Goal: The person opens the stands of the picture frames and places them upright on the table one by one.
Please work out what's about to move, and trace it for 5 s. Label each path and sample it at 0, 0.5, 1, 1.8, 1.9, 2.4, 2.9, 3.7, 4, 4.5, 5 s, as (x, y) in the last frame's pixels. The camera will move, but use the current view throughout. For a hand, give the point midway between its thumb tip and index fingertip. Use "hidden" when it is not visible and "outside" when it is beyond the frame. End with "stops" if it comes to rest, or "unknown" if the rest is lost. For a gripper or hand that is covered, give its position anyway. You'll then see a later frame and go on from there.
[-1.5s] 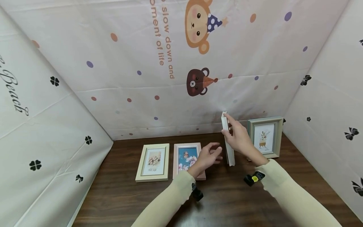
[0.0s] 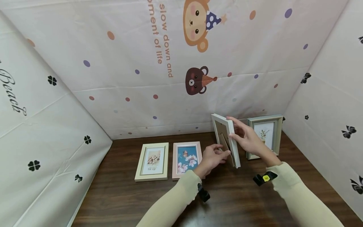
left hand: (229, 150) (223, 149) (219, 148) (219, 142) (221, 139) (235, 147) (231, 148) (226, 147) (219, 146) (213, 147) (215, 149)
right hand: (230, 126) (231, 126) (230, 126) (230, 122) (230, 122) (227, 121) (226, 122) (231, 121) (238, 130) (242, 136) (241, 138)

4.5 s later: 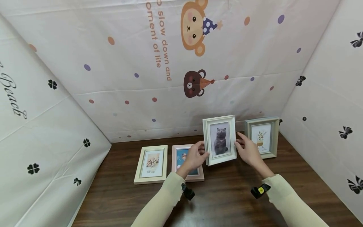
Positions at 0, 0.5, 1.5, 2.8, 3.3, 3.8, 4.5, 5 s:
left hand: (211, 148) (213, 150) (211, 146) (213, 147) (195, 145) (175, 148) (172, 154) (175, 163)
right hand: (239, 138) (239, 139) (243, 141) (245, 142) (234, 145) (217, 150) (203, 155) (198, 158)

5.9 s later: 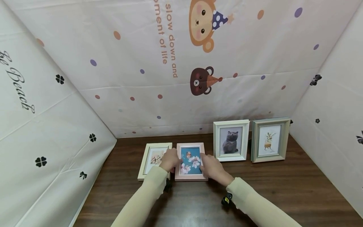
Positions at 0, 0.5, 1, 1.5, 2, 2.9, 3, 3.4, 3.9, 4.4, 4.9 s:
pink picture frame with blue blossom photo: (191, 161) (191, 161) (190, 160) (190, 149) (189, 143) stops
left hand: (181, 161) (181, 161) (180, 162) (179, 151) (177, 144) (178, 146) (178, 147) (178, 150) stops
right hand: (201, 163) (201, 163) (200, 162) (202, 151) (204, 144) (205, 142) (204, 141) (203, 139) (201, 137) (200, 136) (197, 133)

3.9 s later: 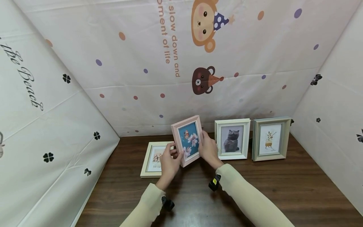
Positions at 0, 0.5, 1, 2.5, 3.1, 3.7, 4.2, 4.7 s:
pink picture frame with blue blossom photo: (188, 141) (188, 140) (189, 141) (193, 140) (196, 141) (197, 141) (197, 143) (197, 144)
left hand: (181, 149) (182, 148) (182, 149) (184, 150) (188, 150) (190, 149) (194, 151) (196, 151)
right hand: (202, 136) (201, 135) (199, 131) (180, 128) (184, 128) (193, 127) (195, 130) (195, 131)

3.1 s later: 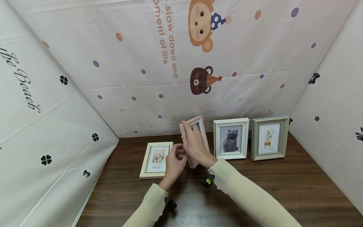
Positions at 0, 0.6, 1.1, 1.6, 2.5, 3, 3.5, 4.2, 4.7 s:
left hand: (187, 150) (189, 149) (193, 151) (195, 152) (188, 152) (185, 146) (197, 148) (196, 152) (191, 153)
right hand: (182, 128) (191, 127) (194, 130) (193, 131) (193, 131) (193, 130) (190, 129) (188, 131) (194, 129)

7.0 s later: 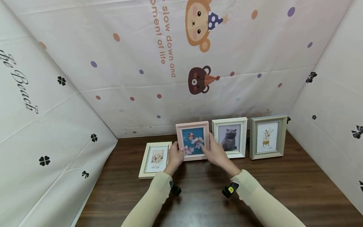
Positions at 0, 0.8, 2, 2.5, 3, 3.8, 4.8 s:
left hand: (182, 146) (183, 145) (181, 144) (180, 145) (176, 146) (158, 148) (141, 154)
right hand: (208, 139) (208, 140) (204, 141) (199, 146) (192, 149) (175, 157) (165, 157)

